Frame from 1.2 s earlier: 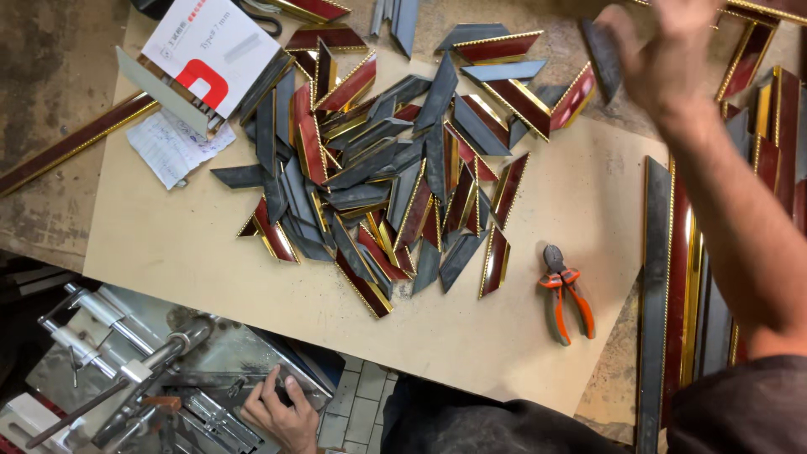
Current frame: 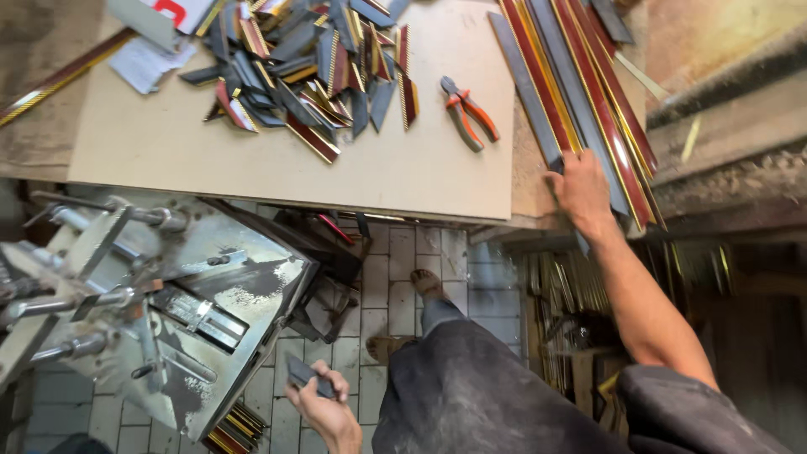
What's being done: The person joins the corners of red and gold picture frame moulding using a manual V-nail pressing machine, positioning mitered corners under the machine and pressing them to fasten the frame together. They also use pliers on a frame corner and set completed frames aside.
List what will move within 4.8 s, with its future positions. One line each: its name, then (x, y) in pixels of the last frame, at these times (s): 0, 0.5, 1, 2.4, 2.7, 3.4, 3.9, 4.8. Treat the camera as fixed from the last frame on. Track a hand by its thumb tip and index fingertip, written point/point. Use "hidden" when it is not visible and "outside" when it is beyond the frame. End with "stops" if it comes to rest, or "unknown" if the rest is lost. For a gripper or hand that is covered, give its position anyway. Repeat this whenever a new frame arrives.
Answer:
short red and gold moulding piece: (310, 377) (333, 353) (190, 342) (175, 312) (181, 303) hidden hidden hidden
long red and gold moulding strip: (540, 120) (538, 165) (249, 232) (289, 255) (286, 256) (473, 73) (449, 77) (449, 77)
long red and gold moulding strip: (555, 101) (555, 101) (555, 101) (555, 101) (555, 101) (555, 101) (537, 91) (339, 269)
left hand: (310, 380)/(304, 367) (348, 360)/(334, 353) (204, 355)/(189, 355) (199, 316)/(177, 330) (195, 313)/(183, 326) (289, 207)/(296, 183) (293, 145)/(289, 135) (301, 372)/(279, 379)
right hand: (544, 171)/(562, 149) (528, 180)/(531, 156) (328, 247)/(303, 236) (245, 272)/(230, 261) (246, 281)/(216, 264) (492, 137)/(486, 99) (543, 123)/(555, 116) (316, 350)/(281, 341)

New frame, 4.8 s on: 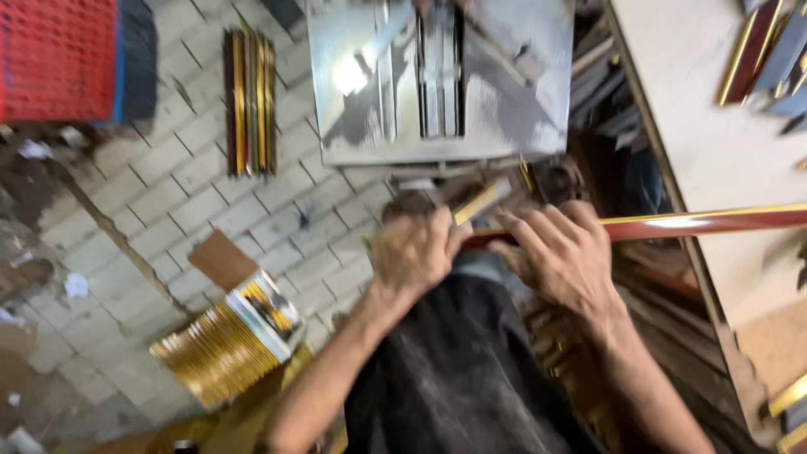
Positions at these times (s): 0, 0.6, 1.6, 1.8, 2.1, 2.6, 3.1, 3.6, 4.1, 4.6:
short red and gold moulding piece: hidden hidden hidden hidden hidden hidden hidden outside (493, 62) (468, 41)
long red and gold moulding strip: outside outside outside outside outside outside outside (653, 136) (414, 229) (388, 175)
long red and gold moulding strip: (643, 227) (558, 172) (558, 138) (558, 133) (568, 142) (469, 226) (554, 226) (447, 262) (304, 208) (338, 143)
short red and gold moulding piece: (479, 202) (401, 82) (413, 56) (416, 57) (412, 42) (370, 102) (321, 172) (266, 251) (254, 264) (244, 276)
left hand: (463, 235)/(443, 218) (395, 107)/(398, 86) (421, 74)/(395, 64) (419, 76)/(398, 66) (404, 65)/(396, 50) (459, 215)/(472, 201) (543, 205)/(541, 195) (447, 239)/(415, 234) (328, 222)/(301, 191) (384, 118)/(386, 83)
right hand: (498, 238)/(496, 201) (512, 157)/(517, 132) (484, 89)/(493, 65) (487, 87)/(493, 68) (488, 116)/(501, 65) (568, 245)/(601, 208) (806, 225)/outside (594, 186)/(610, 154) (471, 144)/(503, 83) (477, 93)/(477, 68)

